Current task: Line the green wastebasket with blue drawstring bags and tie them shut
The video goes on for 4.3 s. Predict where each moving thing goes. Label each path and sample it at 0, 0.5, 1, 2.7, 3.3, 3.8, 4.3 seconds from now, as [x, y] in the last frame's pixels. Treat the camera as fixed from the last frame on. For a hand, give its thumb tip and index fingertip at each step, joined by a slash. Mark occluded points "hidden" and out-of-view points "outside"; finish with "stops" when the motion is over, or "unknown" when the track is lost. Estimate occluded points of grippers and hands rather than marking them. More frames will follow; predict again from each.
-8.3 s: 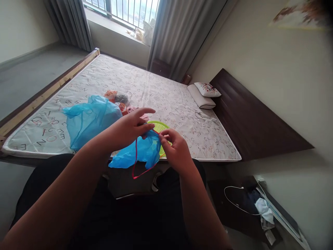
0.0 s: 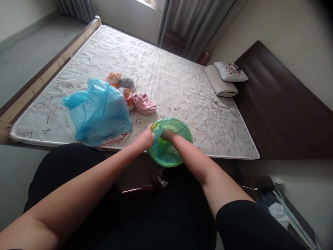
large blue drawstring bag: [100, 112] [100, 112] [100, 112] [100, 112] [100, 112] [103, 113] [94, 121]
orange and clear plastic wrapper: [127, 97] [127, 97] [127, 97] [121, 93] [170, 123] [171, 128] [167, 128]
left hand: [153, 134]/[153, 124] [152, 134]/[153, 126] [151, 135]/[150, 126] [121, 97]/[120, 98] [162, 135]/[165, 129] [105, 109]/[99, 101] [129, 108]/[128, 108]

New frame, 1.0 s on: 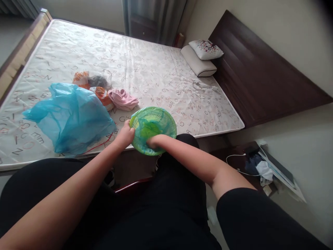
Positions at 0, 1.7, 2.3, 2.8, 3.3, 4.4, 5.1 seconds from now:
green plastic wastebasket: [153, 131] [153, 127] [153, 127] [153, 127] [153, 127] [148, 129] [144, 123]
small blue drawstring bag: [153, 131] [153, 127] [153, 127] [153, 127] [153, 127] [148, 128] [143, 123]
large blue drawstring bag: [71, 118] [71, 118] [71, 118] [79, 117] [70, 129] stops
orange and clear plastic wrapper: [102, 96] [93, 92] [150, 112] [152, 117] [148, 118] [136, 127] [136, 127]
left hand: [134, 129]/[133, 121] [93, 96]/[92, 98] [141, 126]/[145, 120] [78, 113]/[70, 106] [104, 106]/[104, 107] [131, 129]/[129, 128] [120, 117]/[123, 117]

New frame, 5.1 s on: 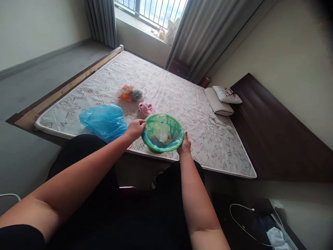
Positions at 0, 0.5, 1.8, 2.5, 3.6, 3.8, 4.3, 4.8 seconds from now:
small blue drawstring bag: [163, 133] [156, 135] [159, 133] [158, 121] [176, 128] [176, 130] stops
left hand: [146, 123]/[147, 124] [158, 132]/[158, 130] [156, 118]/[156, 119] [134, 77]/[147, 77] [177, 112]/[181, 119] [181, 127]/[180, 131] [181, 138]/[177, 140] [175, 113]/[169, 118]
right hand: [185, 131]/[182, 134] [171, 129]/[170, 131] [173, 137]/[172, 138] [217, 111]/[222, 107] [196, 106]/[194, 108] [198, 107]/[196, 108] [191, 107]/[186, 110] [196, 109]/[192, 111]

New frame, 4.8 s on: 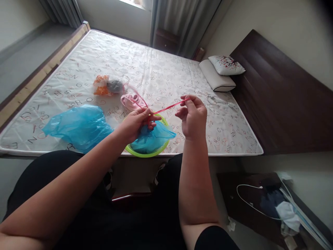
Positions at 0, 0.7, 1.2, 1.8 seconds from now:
small blue drawstring bag: [151, 138] [148, 136] [144, 137] [147, 138]
left hand: [155, 107]/[151, 115] [146, 102]/[144, 112] [151, 115]/[148, 122] [153, 114]/[155, 116]
right hand: [185, 95]/[181, 99] [161, 105]/[156, 106] [150, 115]/[154, 120] [150, 106]/[150, 116]

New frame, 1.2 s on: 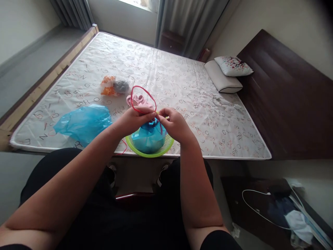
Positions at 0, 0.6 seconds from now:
left hand: [157, 116]/[154, 122] [160, 115]/[162, 116]
right hand: [156, 116]/[160, 120] [157, 107]/[156, 116]

